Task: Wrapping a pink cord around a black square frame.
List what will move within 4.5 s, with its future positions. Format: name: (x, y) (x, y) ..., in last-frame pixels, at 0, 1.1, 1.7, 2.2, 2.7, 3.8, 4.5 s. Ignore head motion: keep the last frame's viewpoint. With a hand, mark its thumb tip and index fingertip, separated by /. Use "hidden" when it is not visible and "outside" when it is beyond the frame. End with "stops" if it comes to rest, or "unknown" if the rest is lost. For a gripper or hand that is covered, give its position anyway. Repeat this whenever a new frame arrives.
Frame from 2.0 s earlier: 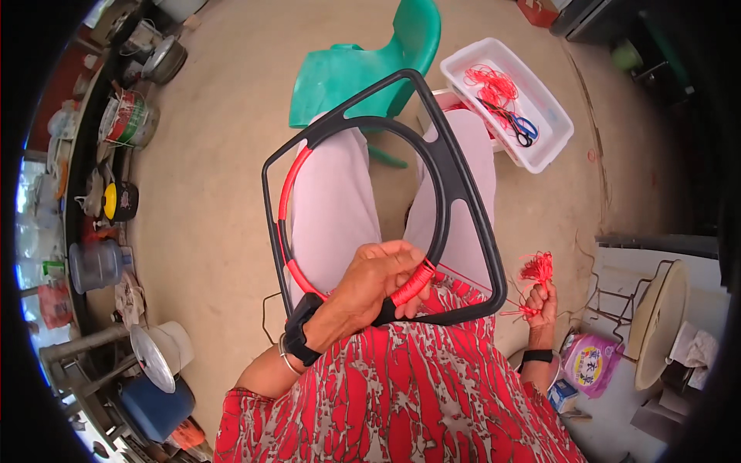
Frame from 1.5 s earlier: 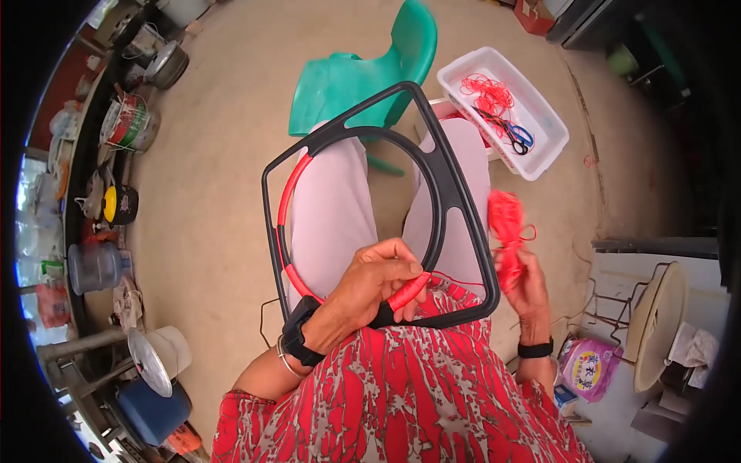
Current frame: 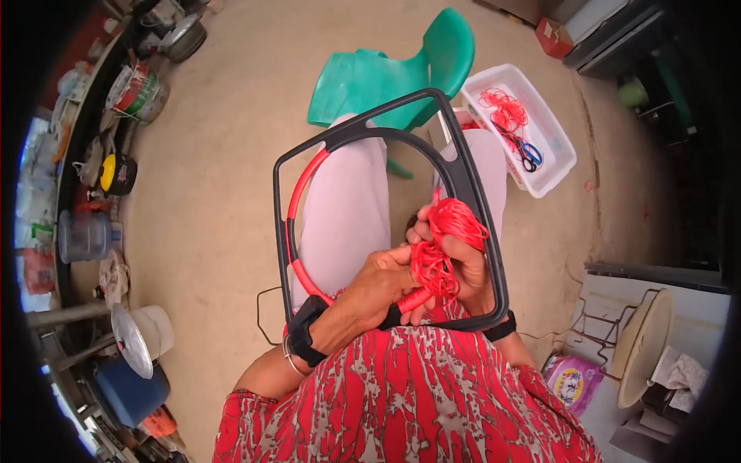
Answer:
bundle of pink cord: (446, 245) (547, 297) (505, 246) (439, 245) (440, 239) (490, 229) (531, 287)
left hand: (430, 271)/(437, 267) (422, 247)/(427, 261) (426, 253)/(427, 265) (420, 257)/(431, 264) (426, 262)/(434, 272) (426, 259)/(433, 273) (434, 257)/(436, 264)
right hand: (439, 237)/(430, 213) (554, 301)/(548, 299) (521, 266)/(500, 262) (443, 256)/(439, 238) (451, 241)/(415, 196) (509, 232)/(494, 223) (547, 289)/(540, 287)

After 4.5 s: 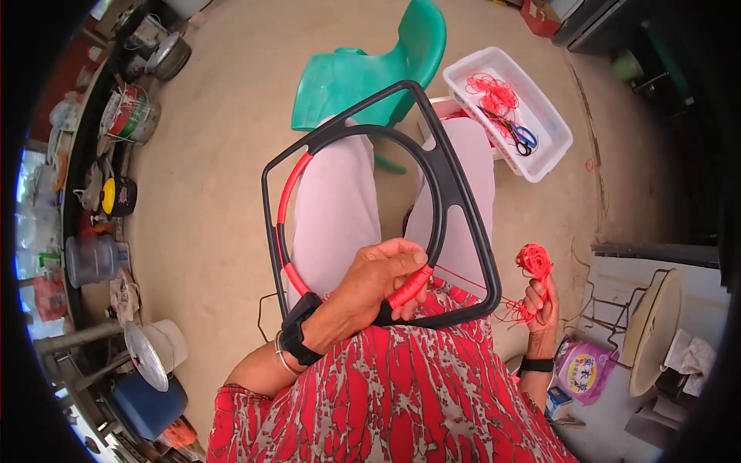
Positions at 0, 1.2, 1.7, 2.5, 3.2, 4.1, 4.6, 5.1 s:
black square frame with inner ring: (370, 215) (368, 219) (368, 219) (370, 218) (368, 214) (365, 217) (355, 220) (355, 219)
bundle of pink cord: (534, 275) (456, 249) (456, 250) (456, 249) (555, 257) (454, 257) (421, 240) (413, 236)
left hand: (421, 255)/(425, 262) (424, 249)/(428, 270) (423, 252)/(432, 271) (423, 249)/(431, 273) (416, 245)/(422, 271) (426, 261)/(427, 266) (408, 254)/(419, 259) (391, 246)/(412, 262)
right hand: (550, 277)/(542, 275) (441, 269)/(439, 260) (442, 269)/(443, 255) (443, 267)/(442, 256) (564, 260)/(559, 269) (466, 286)/(452, 260) (431, 246)/(420, 227) (416, 222)/(402, 229)

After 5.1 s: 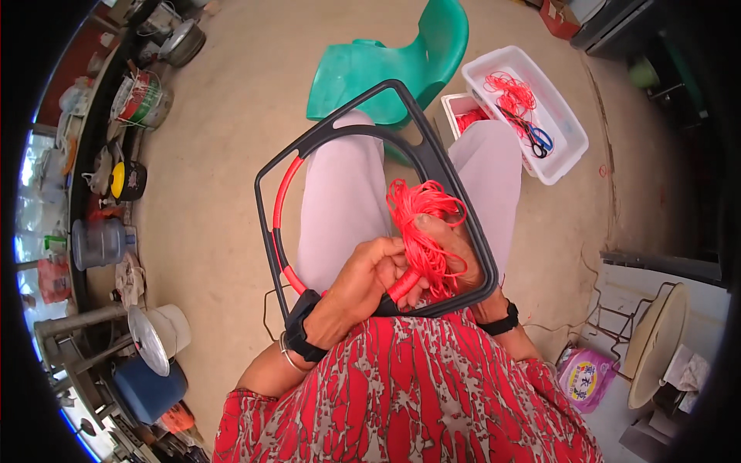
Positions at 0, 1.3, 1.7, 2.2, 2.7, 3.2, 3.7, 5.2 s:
black square frame with inner ring: (366, 212) (379, 211) (374, 211) (378, 211) (379, 208) (377, 208) (362, 210) (338, 182)
bundle of pink cord: (425, 231) (440, 237) (505, 201) (576, 252) (539, 259) (527, 277) (557, 257) (495, 189)
left hand: (401, 241)/(423, 258) (407, 248)/(427, 273) (412, 263)/(432, 277) (440, 270)/(439, 279) (436, 251)/(444, 281) (436, 249)/(434, 259) (421, 242)/(428, 254) (414, 183)/(427, 190)
right hand: (429, 217)/(414, 224) (469, 230)/(417, 196) (531, 200)/(512, 196) (579, 251)/(581, 256) (542, 259)/(545, 260) (529, 274)/(535, 276) (557, 254)/(558, 251) (500, 177)/(498, 173)

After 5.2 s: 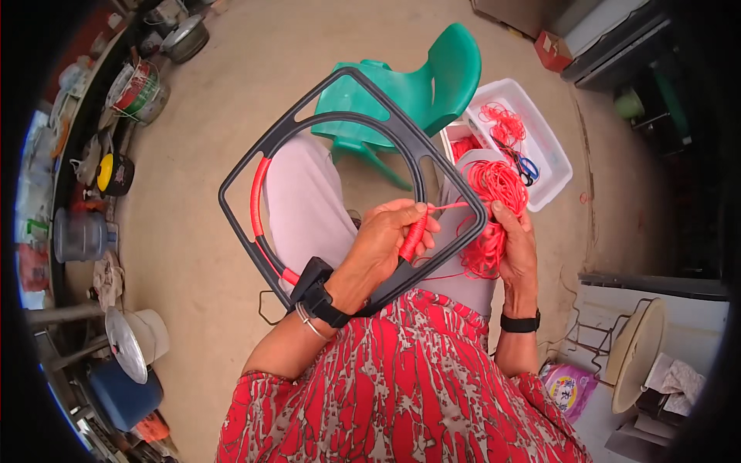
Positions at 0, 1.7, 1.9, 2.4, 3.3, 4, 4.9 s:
black square frame with inner ring: (347, 199) (342, 181) (343, 184) (345, 191) (351, 193) (366, 186) (376, 211)
bundle of pink cord: (492, 214) (459, 206) (458, 210) (454, 215) (457, 218) (520, 237) (465, 242)
left hand: (420, 205)/(431, 212) (417, 183)/(426, 194) (421, 189)/(426, 203) (404, 171)/(428, 196) (427, 195)/(434, 209) (432, 198)/(447, 211) (434, 247)/(451, 263)
right hand: (498, 204)/(495, 200) (457, 216)/(455, 199) (456, 216)/(454, 200) (456, 214)/(454, 202) (458, 221)/(456, 210) (537, 246)/(527, 221) (488, 262)/(468, 237)

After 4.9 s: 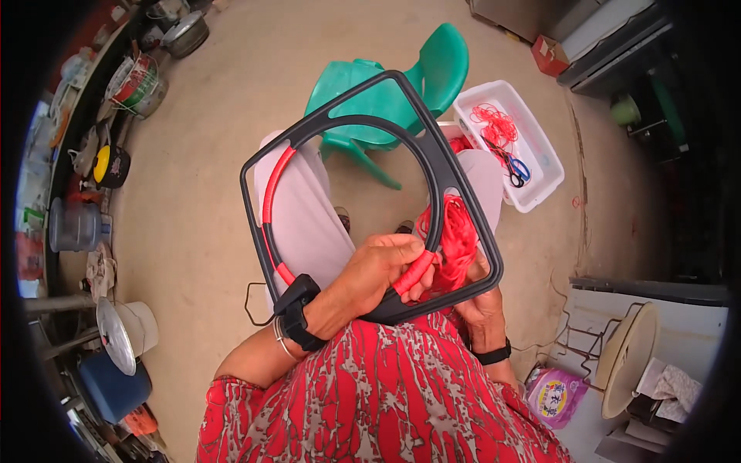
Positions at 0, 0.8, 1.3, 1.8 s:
black square frame with inner ring: (361, 205) (359, 206) (359, 205) (376, 216)
bundle of pink cord: (452, 240) (431, 244) (425, 250) (444, 279)
left hand: (419, 243)/(435, 259) (414, 253)/(428, 262) (411, 262)/(419, 272) (423, 280)/(432, 257)
right hand: (474, 260)/(455, 235) (452, 263)/(449, 241) (456, 237)/(442, 217) (450, 255)/(417, 241)

